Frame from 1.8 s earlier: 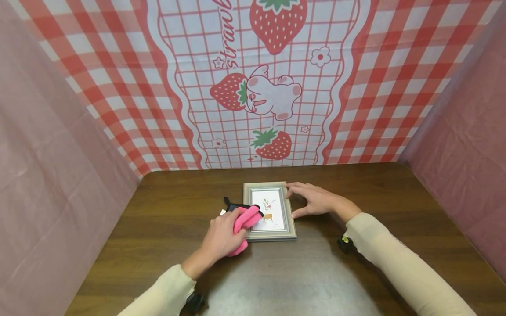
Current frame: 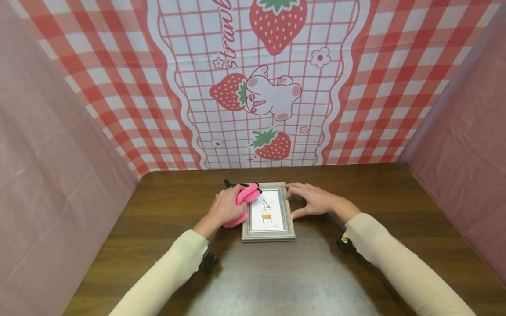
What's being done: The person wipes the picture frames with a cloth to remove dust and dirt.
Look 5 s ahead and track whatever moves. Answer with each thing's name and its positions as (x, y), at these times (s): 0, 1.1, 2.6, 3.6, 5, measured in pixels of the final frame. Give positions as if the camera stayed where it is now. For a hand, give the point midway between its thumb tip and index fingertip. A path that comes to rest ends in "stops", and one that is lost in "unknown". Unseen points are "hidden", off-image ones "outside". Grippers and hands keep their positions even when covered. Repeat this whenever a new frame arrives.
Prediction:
pink cloth with black trim: (243, 200) (240, 201) (252, 233) (266, 234) (273, 234)
left hand: (250, 196) (244, 200) (255, 240) (276, 243) (283, 241)

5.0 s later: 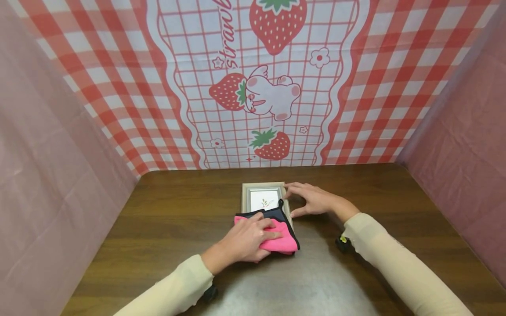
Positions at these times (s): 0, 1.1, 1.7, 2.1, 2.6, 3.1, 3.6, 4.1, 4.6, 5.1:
pink cloth with black trim: (272, 233) (259, 234) (271, 234) (279, 234) (278, 234) (268, 234) (256, 235) stops
left hand: (282, 241) (267, 240) (281, 241) (290, 242) (289, 241) (278, 240) (263, 239) (263, 240) (265, 248) (260, 233)

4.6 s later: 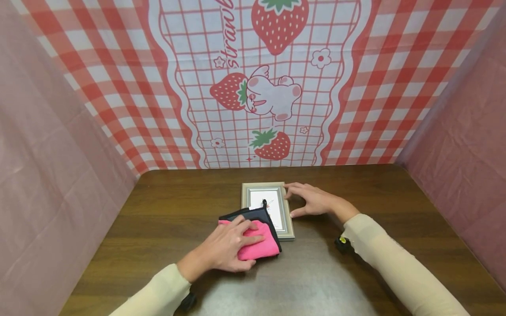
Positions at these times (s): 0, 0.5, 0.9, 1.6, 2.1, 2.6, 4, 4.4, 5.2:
pink cloth with black trim: (255, 236) (255, 238) (255, 238) (258, 240) (264, 241) (273, 240) (271, 242) (262, 242) (267, 241)
left hand: (265, 248) (260, 233) (260, 234) (263, 235) (271, 235) (280, 234) (277, 235) (268, 236) (272, 235)

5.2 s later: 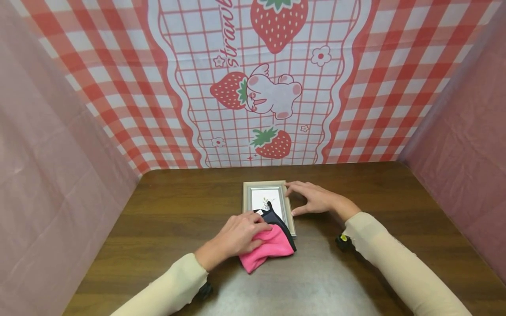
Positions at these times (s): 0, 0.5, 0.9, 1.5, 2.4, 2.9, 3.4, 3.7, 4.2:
pink cloth with black trim: (268, 240) (281, 240) (284, 240) (280, 240) (263, 241) (250, 232) (232, 216) (221, 212) hidden
left hand: (273, 234) (287, 233) (289, 233) (285, 233) (267, 232) (255, 222) (235, 208) (224, 203) unknown

